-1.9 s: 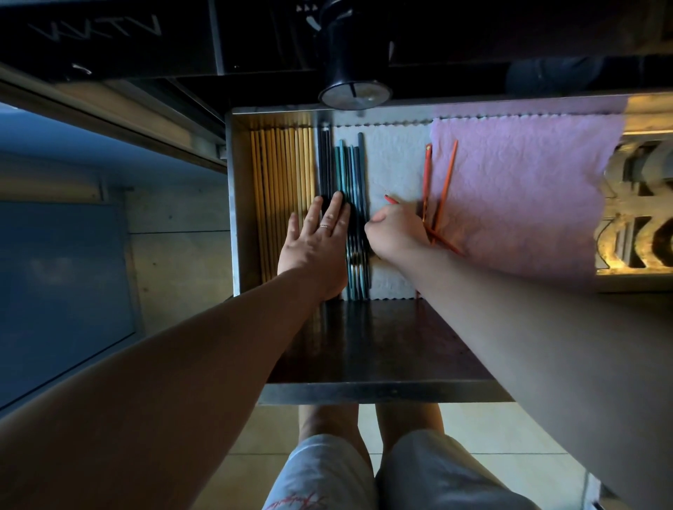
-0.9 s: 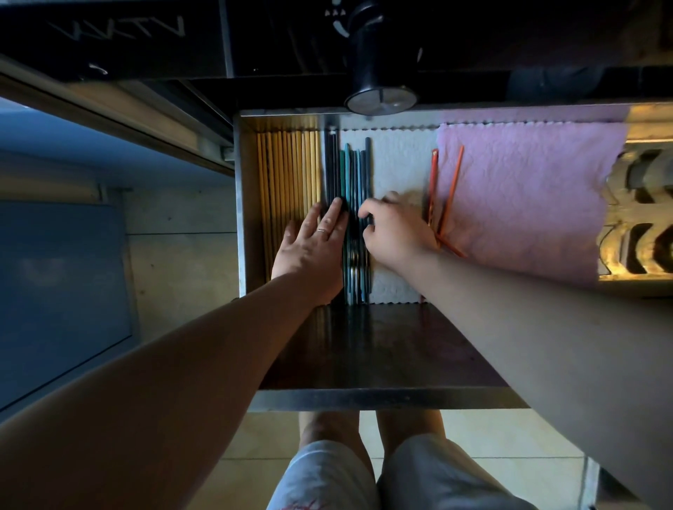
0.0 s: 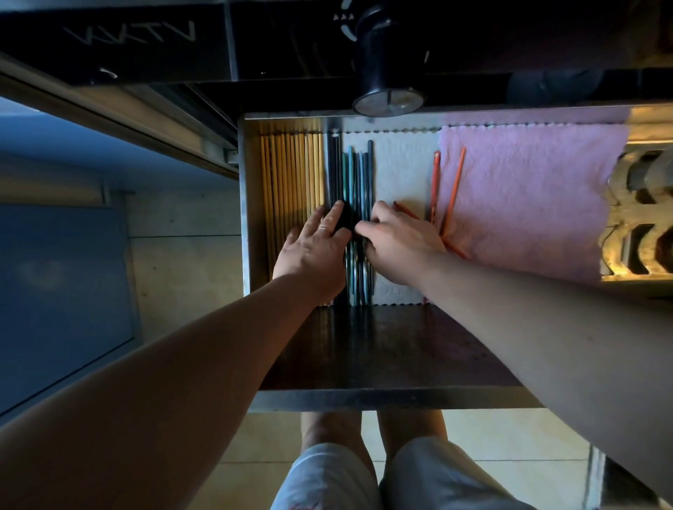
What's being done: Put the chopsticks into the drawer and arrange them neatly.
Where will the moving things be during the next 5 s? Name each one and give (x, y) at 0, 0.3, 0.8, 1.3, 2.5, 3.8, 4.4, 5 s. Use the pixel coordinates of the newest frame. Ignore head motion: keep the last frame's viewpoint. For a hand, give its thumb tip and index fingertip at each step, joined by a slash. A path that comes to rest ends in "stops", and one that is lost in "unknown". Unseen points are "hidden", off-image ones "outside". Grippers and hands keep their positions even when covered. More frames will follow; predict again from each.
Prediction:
teal chopstick: (365, 216) (365, 216) (365, 216) (353, 226) (357, 218) (371, 223) (355, 225) (354, 227)
left hand: (334, 259)/(353, 223) (329, 260)/(356, 229) (321, 260)/(341, 211) (315, 266)/(336, 217) (323, 270)/(337, 219) (330, 259)/(360, 220) (323, 256)/(348, 207) (317, 267)/(355, 217)
right hand: (370, 238)/(362, 233) (371, 222)/(358, 211) (347, 197)/(359, 195) (345, 182)/(351, 147) (344, 209)/(355, 211) (363, 217)/(368, 222) (353, 216)/(358, 219) (364, 180)/(361, 148)

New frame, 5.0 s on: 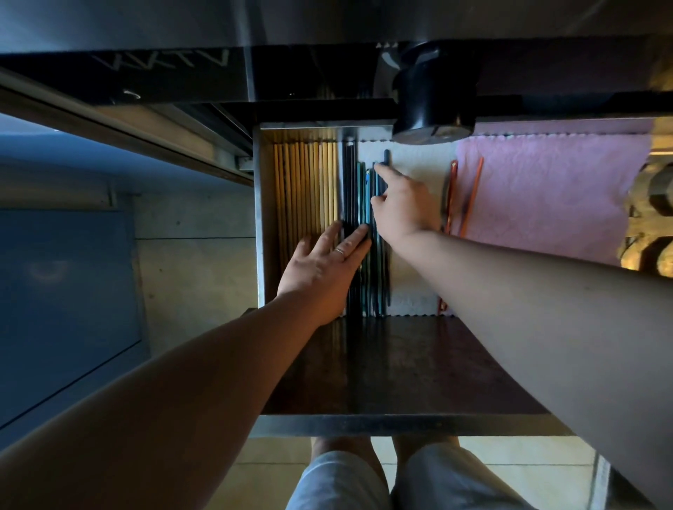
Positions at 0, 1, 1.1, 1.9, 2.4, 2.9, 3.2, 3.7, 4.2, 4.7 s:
red chopstick: (449, 226) (449, 226) (449, 226) (449, 226) (449, 226) (449, 226) (449, 226) (449, 226) (449, 226) (463, 239)
teal chopstick: (379, 237) (385, 233) (389, 234) (390, 228) (373, 230) (377, 231) (379, 221) stops
left hand: (331, 279)/(370, 228) (331, 283)/(368, 229) (332, 283)/(370, 230) (344, 284)/(378, 231) (340, 281)/(372, 232) (355, 271)/(381, 221) (345, 282)/(380, 235) (347, 281)/(379, 230) (368, 286)/(390, 236) (446, 265)/(431, 261)
right hand: (380, 190)/(377, 157) (382, 172)/(388, 154) (388, 189)/(393, 172) (383, 213)/(387, 218) (381, 235)/(381, 240) (394, 247)/(383, 254) (404, 223)/(397, 211) (397, 219)/(392, 204) (420, 230)/(412, 216) (486, 245)/(479, 235)

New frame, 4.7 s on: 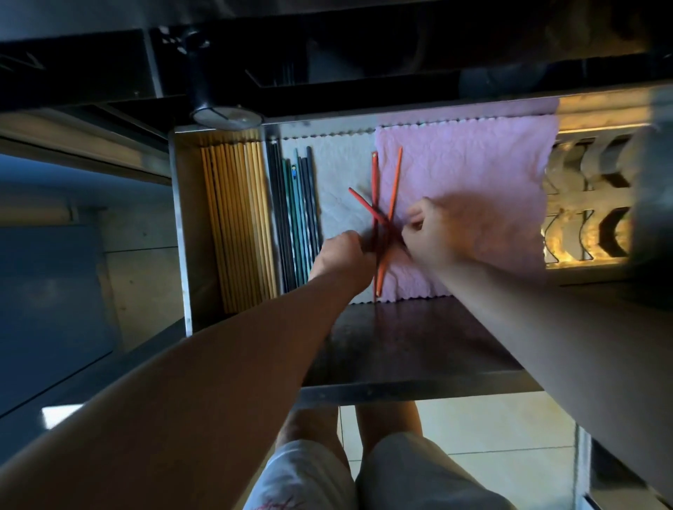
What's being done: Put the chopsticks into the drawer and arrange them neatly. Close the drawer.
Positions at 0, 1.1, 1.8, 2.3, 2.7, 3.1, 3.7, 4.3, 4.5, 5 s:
red chopstick: (375, 224) (325, 229) stops
red chopstick: (389, 224) (350, 224) (326, 229) stops
orange-red chopstick: (390, 221) (390, 221) (390, 221) (386, 223) (354, 221) (328, 230) stops
left hand: (371, 251)/(361, 249) (327, 252)/(325, 260) (297, 256)/(316, 202) (310, 268)/(329, 214) (303, 272)/(318, 218) (293, 273)/(310, 219) (297, 275)/(310, 221) (308, 307)/(305, 251) (323, 322)/(314, 273) (367, 448)/(376, 444)
right hand: (408, 230)/(403, 221) (345, 227)/(348, 233) (342, 233)/(330, 231) (385, 223)/(397, 228) (354, 225)/(357, 226) (342, 231)/(340, 241) (335, 235)/(334, 245) (348, 264)/(338, 263) (373, 285)/(364, 280) (516, 416)/(489, 409)

